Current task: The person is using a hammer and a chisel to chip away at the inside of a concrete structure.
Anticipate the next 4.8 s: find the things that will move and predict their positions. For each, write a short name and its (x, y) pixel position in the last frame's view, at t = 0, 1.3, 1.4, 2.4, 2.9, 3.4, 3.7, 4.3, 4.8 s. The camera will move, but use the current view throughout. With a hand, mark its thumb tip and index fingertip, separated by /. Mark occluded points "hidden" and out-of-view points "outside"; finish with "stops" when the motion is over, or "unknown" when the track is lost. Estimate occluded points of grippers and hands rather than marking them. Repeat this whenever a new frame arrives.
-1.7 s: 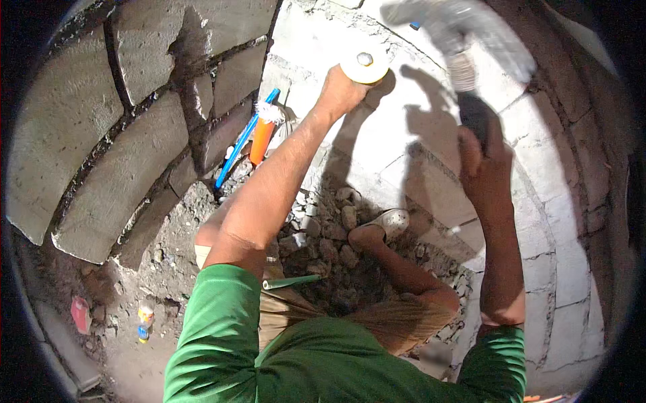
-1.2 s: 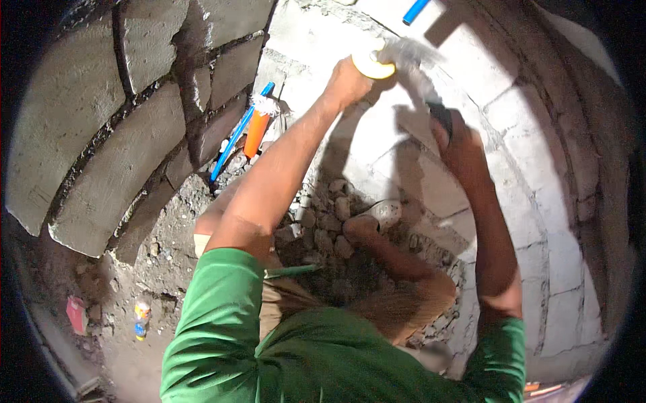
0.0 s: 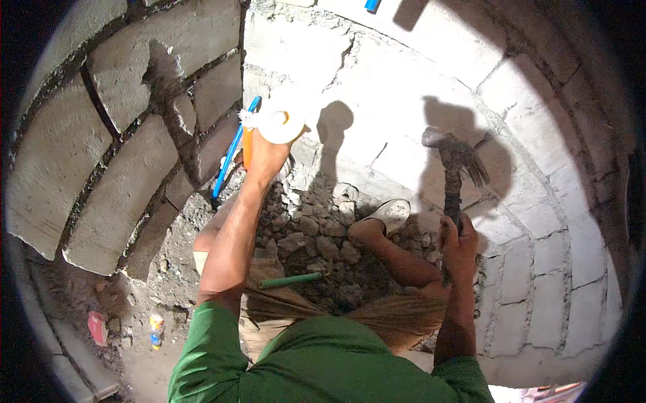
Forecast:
claw hammer with dark handle: (452, 191) (521, 207) (522, 207) (452, 162) (477, 195) (513, 213) (470, 219) (305, 248) (375, 233)
chisel with yellow hand guard: (279, 123) (429, 83) (430, 81) (424, 74) (451, 94) (481, 63) (360, 102) (116, 310) (114, 304)
left hand: (305, 122)/(299, 109) (426, 87)/(434, 66) (428, 85)/(436, 63) (420, 80)/(426, 60) (445, 93)/(464, 82) (478, 64)/(496, 47) (379, 138)/(383, 109) (121, 312)/(115, 304) (139, 261)/(138, 253)
right hand: (446, 219)/(449, 217) (495, 221)/(492, 210) (492, 220)/(491, 208) (437, 173)/(438, 170) (471, 218)/(450, 221) (502, 238)/(478, 217) (457, 239)/(439, 235) (313, 262)/(318, 263) (373, 245)/(367, 251)

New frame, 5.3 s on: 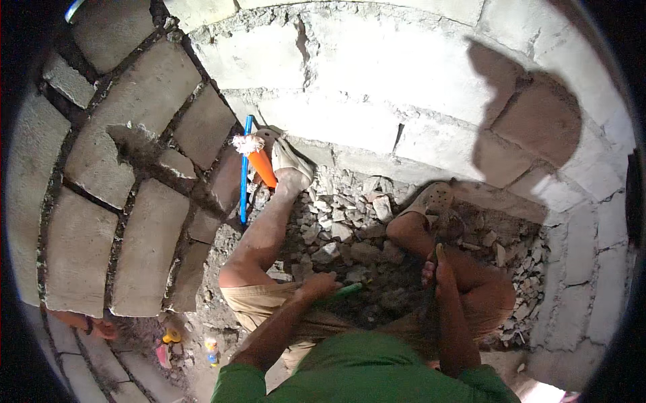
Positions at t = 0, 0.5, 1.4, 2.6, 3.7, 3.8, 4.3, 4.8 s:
claw hammer with dark handle: (435, 252) (425, 244) (413, 252) (349, 103) (381, 132) (388, 151) (377, 119) (328, 101)
short green pipe: (328, 296) (256, 194) (271, 140) (272, 140) (296, 185) (298, 201) (276, 140) (275, 138)
left hand: (335, 286)/(330, 279) (269, 198)/(262, 188) (290, 131)/(285, 137) (304, 120)/(295, 123) (311, 172)/(306, 175) (309, 191)/(306, 197) (295, 129)/(290, 138) (296, 125)/(292, 134)
right hand: (440, 244)/(430, 258) (425, 248)/(417, 264) (413, 251)/(409, 271) (354, 115)/(364, 114) (380, 144)/(390, 149) (392, 168)/(395, 180) (381, 140)/(385, 154) (332, 117)/(350, 108)

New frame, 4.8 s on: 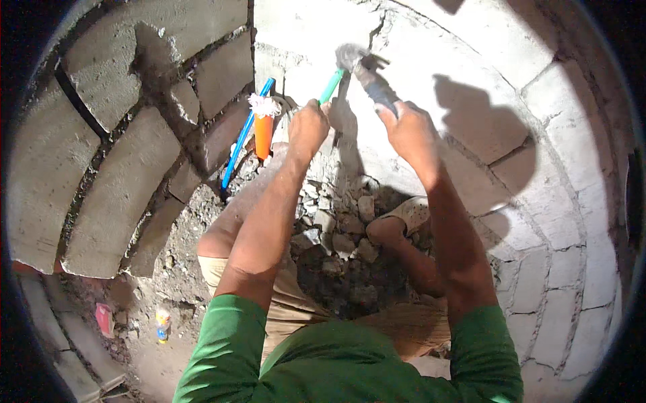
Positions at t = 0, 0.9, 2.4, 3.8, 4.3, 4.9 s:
claw hammer with dark handle: (380, 95) (382, 94) (397, 143) (439, 173) (443, 111) (387, 120)
short green pipe: (318, 109) (318, 102) (330, 130) (311, 129) (322, 111) (322, 101)
left hand: (328, 104)/(316, 111) (331, 95)/(318, 105) (341, 121)/(328, 128) (325, 117)/(320, 129) (341, 104)/(325, 113) (341, 100)/(325, 107)
right hand: (380, 110)/(394, 109) (383, 108)/(399, 108) (392, 157)/(404, 153) (425, 185)/(431, 176) (430, 143)/(433, 132) (385, 130)/(397, 134)

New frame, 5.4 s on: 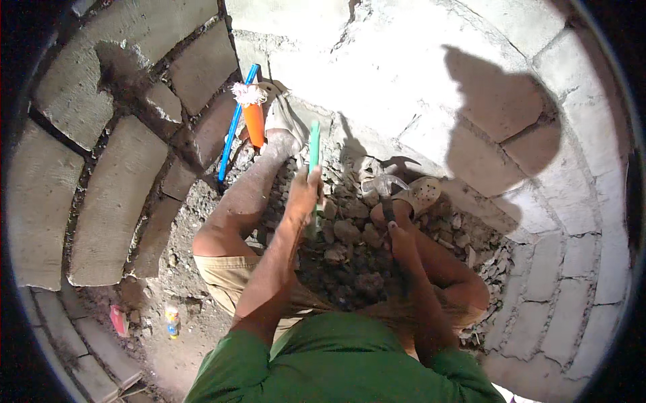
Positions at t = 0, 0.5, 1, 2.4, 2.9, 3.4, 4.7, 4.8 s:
claw hammer with dark handle: (389, 212) (403, 203) (381, 129) (386, 126) (412, 200) (417, 214) (419, 80) (379, 83)
short green pipe: (313, 179) (311, 122) (315, 119) (318, 118) (314, 111) (308, 112) (301, 93) (307, 89)
left hand: (319, 168)/(319, 180) (323, 118)/(311, 127) (324, 118)/(311, 122) (335, 112)/(320, 118) (327, 120)/(314, 117) (316, 114)/(302, 116) (312, 90)/(296, 103) (315, 91)/(299, 101)
right hand: (390, 224)/(385, 236) (406, 218)/(399, 224) (379, 143)/(395, 140) (389, 139)/(396, 137) (414, 211)/(400, 226) (417, 231)/(408, 237) (418, 104)/(414, 101) (391, 95)/(399, 101)

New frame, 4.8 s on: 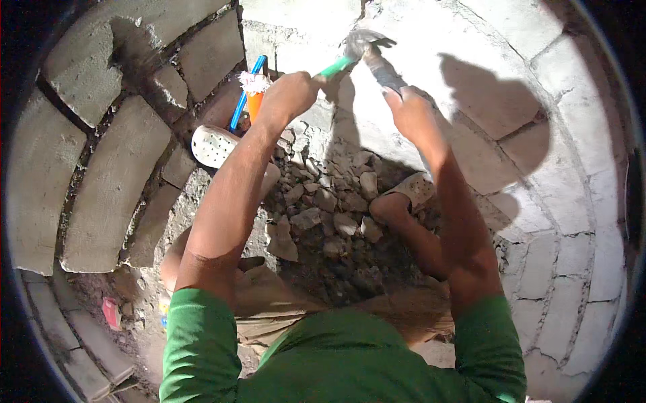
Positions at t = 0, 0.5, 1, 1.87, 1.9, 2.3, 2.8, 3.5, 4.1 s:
claw hammer with dark handle: (386, 77) (448, 62) (385, 54) (429, 32) (416, 42) (397, 152) (407, 187) (373, 125) (393, 125)
short green pipe: (314, 81) (298, 85) (301, 77) (306, 88) (306, 88) (327, 184) (321, 117) (326, 115) (326, 114)
left hand: (322, 82)/(305, 92) (307, 80)/(294, 102) (310, 75)/(295, 95) (316, 88)/(302, 100) (314, 88)/(302, 100) (329, 174)/(335, 189) (330, 118)/(315, 126) stops
right hand: (397, 89)/(404, 95) (438, 80)/(433, 79) (388, 72)/(400, 76) (401, 59)/(409, 53) (398, 61)/(408, 57) (400, 164)/(394, 180) (410, 199)/(396, 212) (371, 136)/(372, 137) (387, 140)/(384, 145)

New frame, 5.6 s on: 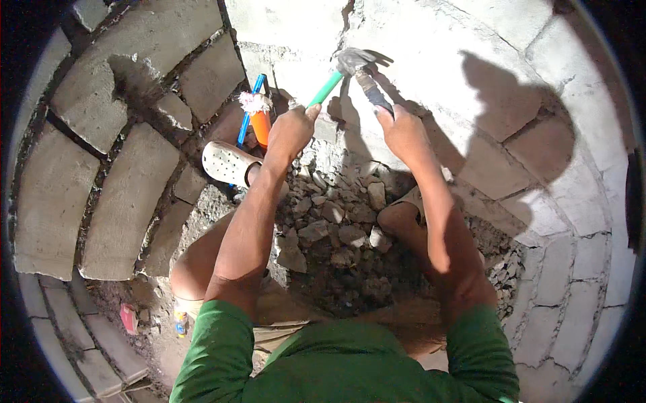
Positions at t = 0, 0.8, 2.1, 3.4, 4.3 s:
claw hammer with dark handle: (376, 96) (385, 202) (388, 165) (376, 116) (383, 233)
short green pipe: (311, 107) (302, 191) (323, 145) (315, 129) (268, 103)
left hand: (317, 106)/(305, 120) (302, 188)/(313, 204) (333, 146)/(318, 151) (320, 125)/(311, 138) (263, 102)/(279, 125)
right hand: (379, 111)/(388, 112) (383, 217)/(381, 226) (381, 173)/(392, 168) (376, 124)/(392, 130) (380, 237)/(375, 247)

